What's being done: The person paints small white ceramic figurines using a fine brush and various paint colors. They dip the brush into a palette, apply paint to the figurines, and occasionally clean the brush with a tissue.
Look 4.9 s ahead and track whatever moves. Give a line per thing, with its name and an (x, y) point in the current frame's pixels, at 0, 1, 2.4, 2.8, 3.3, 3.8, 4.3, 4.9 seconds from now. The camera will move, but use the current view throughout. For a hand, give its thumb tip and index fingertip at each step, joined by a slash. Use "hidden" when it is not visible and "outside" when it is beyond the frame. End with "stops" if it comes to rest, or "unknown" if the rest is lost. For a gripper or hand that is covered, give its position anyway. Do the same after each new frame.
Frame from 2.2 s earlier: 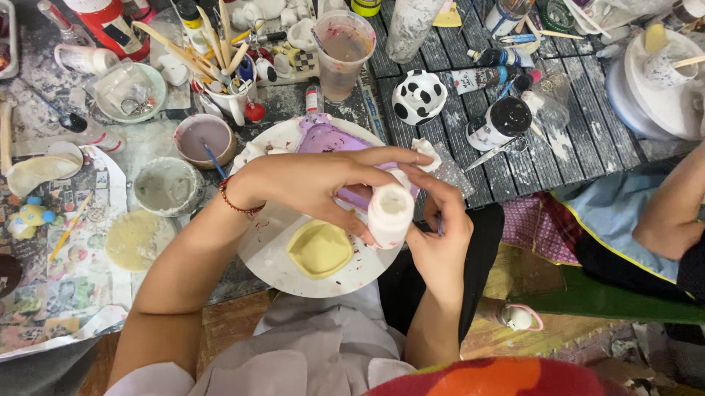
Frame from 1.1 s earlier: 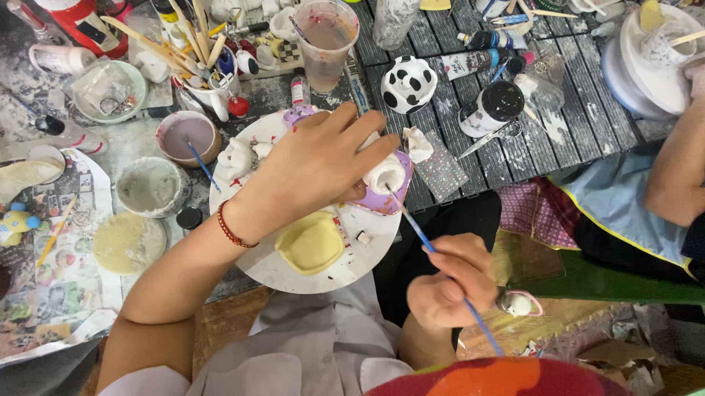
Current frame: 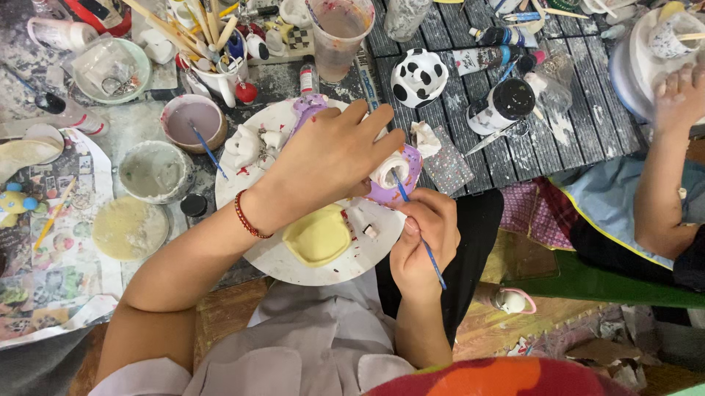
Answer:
white paint bottle: (389, 167) (338, 127) (338, 129) (344, 127) (352, 171) (366, 185) (378, 165) (378, 187)
white bottle cap: hidden hidden hidden hidden hidden hidden (451, 162) (419, 189)
fine blue paintbrush: (419, 228) (412, 185) (402, 189) (407, 188) (460, 206) (454, 178) (512, 169) (480, 185)
left hand: (355, 185)/(385, 145) (324, 163)/(318, 107) (322, 164)/(315, 113) (330, 160)/(325, 109) (343, 222)/(376, 176) (354, 225)/(388, 196) (372, 205)/(398, 166) (377, 212)/(401, 195)
right hand: (408, 214)/(408, 204) (407, 176)/(399, 180) (393, 177)/(388, 183) (399, 177)/(396, 181) (457, 214)/(447, 188) (369, 188)/(436, 198) (434, 185)/(496, 191) (419, 213)/(470, 199)

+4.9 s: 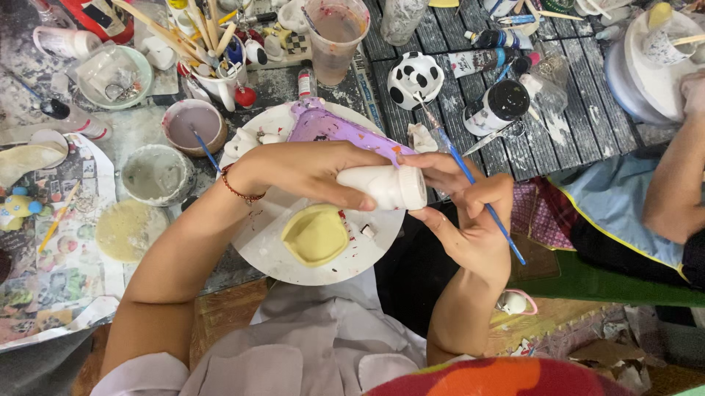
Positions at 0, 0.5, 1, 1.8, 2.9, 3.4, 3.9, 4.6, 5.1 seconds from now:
white paint bottle: (372, 187) (390, 181) (392, 172) (390, 165) (447, 119) (453, 119) stops
white bottle cap: (412, 187) (428, 179) (424, 171) (420, 166) hidden (464, 111) stops
fine blue paintbrush: (471, 181) (483, 176) (488, 172) (490, 156) (488, 93) (405, 17) (401, 25) (413, 198) (404, 204)
left hand: (372, 212)/(396, 194) (396, 206)/(398, 163) (399, 206)/(398, 159) (391, 195)/(397, 151) (329, 128)/(362, 97) (320, 117)/(345, 90) (314, 115)/(337, 91) (324, 128)/(337, 108) (325, 126)/(335, 108)
right hand: (413, 211)/(462, 195) (414, 195)/(472, 188) (420, 184)/(467, 185) (408, 183)/(456, 175) (446, 115)/(461, 96) (411, 3)/(406, 11) (405, 6)/(401, 19) (424, 194)/(419, 198) (413, 201)/(411, 203)

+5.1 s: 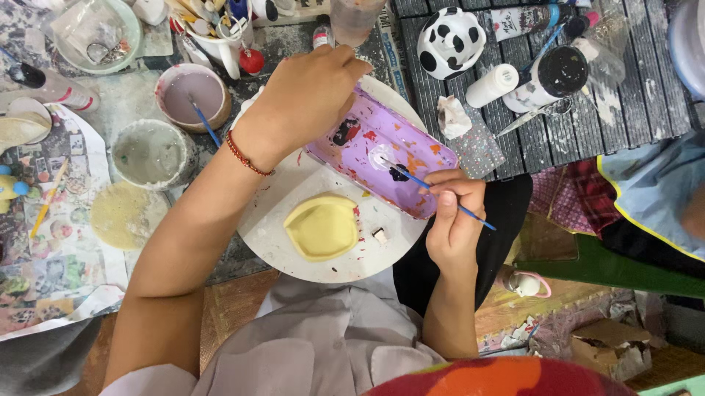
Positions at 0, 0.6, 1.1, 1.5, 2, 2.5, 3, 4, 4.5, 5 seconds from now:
fine blue paintbrush: (435, 191) (438, 197) (436, 198) (434, 202) (437, 201) (432, 203) (431, 210) (429, 206) (424, 208) (429, 212)
right hand: (448, 190)/(444, 190) (446, 194)/(444, 195) (444, 194)/(442, 195) (442, 196)/(442, 195) (446, 198)/(445, 196) (441, 199)/(439, 198) (436, 204)/(438, 202) stops

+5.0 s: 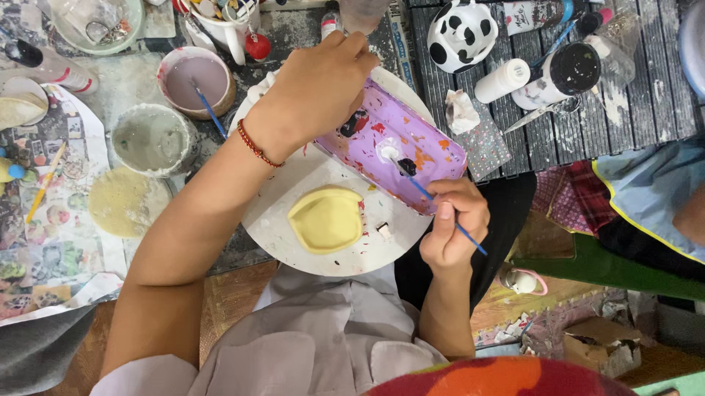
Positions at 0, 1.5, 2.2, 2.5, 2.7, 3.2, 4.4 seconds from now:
fine blue paintbrush: (438, 206) (445, 196) (442, 196) (443, 198) (445, 194) (542, 164) outside
left hand: (356, 89)/(368, 65) (355, 88)/(370, 63) (354, 93)/(370, 61) (356, 93)/(370, 61) (359, 90)/(375, 56) (348, 79)/(341, 65) outside
right hand: (448, 197)/(448, 196) (453, 191)/(455, 190) (455, 195)/(453, 191) (454, 194)/(453, 190) (457, 195)/(457, 192) (498, 143)/(510, 133) outside

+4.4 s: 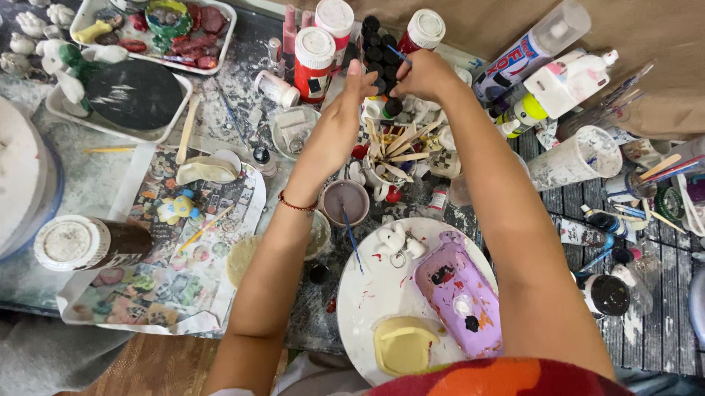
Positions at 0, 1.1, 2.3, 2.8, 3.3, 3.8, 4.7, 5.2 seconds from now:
fine blue paintbrush: (399, 55) (600, 237) (576, 385) outside outside outside outside outside
small orange paint pot: hidden (541, 245) (522, 340) (501, 331) (510, 357) (509, 361) (571, 386) (543, 373)
black paint pot lid: hidden (574, 239) (561, 360) (525, 343) (546, 381) (549, 388) (585, 385) outside
left hand: (348, 74)/(366, 76) (544, 262)/(544, 237) (520, 350)/(517, 355) (489, 350)/(498, 325) (501, 380)/(512, 354) (501, 387)/(512, 359) outside/(591, 388) outside/(559, 382)
right hand: (391, 96)/(403, 81) (562, 253)/(579, 224) (562, 390)/(565, 357) outside/(582, 365) outside/(546, 393) outside (562, 390)/(609, 388) outside

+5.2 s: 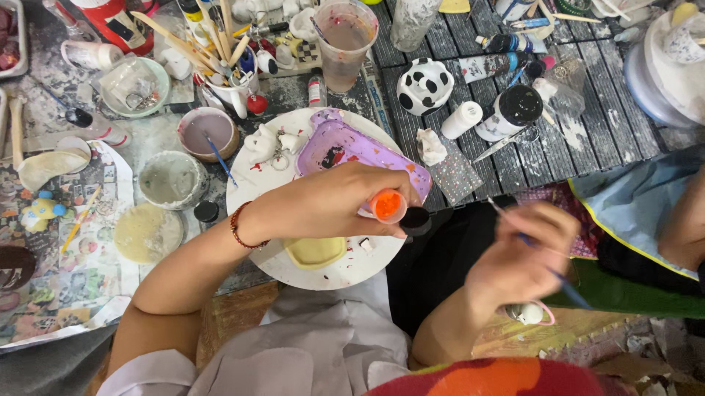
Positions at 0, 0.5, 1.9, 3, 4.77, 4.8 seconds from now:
fine blue paintbrush: (545, 261) (528, 301) (434, 180) (427, 188) hidden hidden
small orange paint pot: (387, 206) (393, 222) (339, 158) (318, 142) (137, 81) (138, 80)
black paint pot lid: (415, 221) (413, 230) hidden (325, 160) (157, 104) (158, 104)
left hand: (400, 244)/(405, 207) (396, 249)/(393, 219) (328, 172)/(326, 151) (312, 164)/(308, 138) (151, 119)/(114, 87) (152, 119)/(115, 88)
right hand: (552, 258)/(517, 217) (594, 344)/(550, 292) (424, 175)/(439, 176) (469, 185)/(463, 177) (172, 19)/(166, 2) (172, 19)/(166, 2)

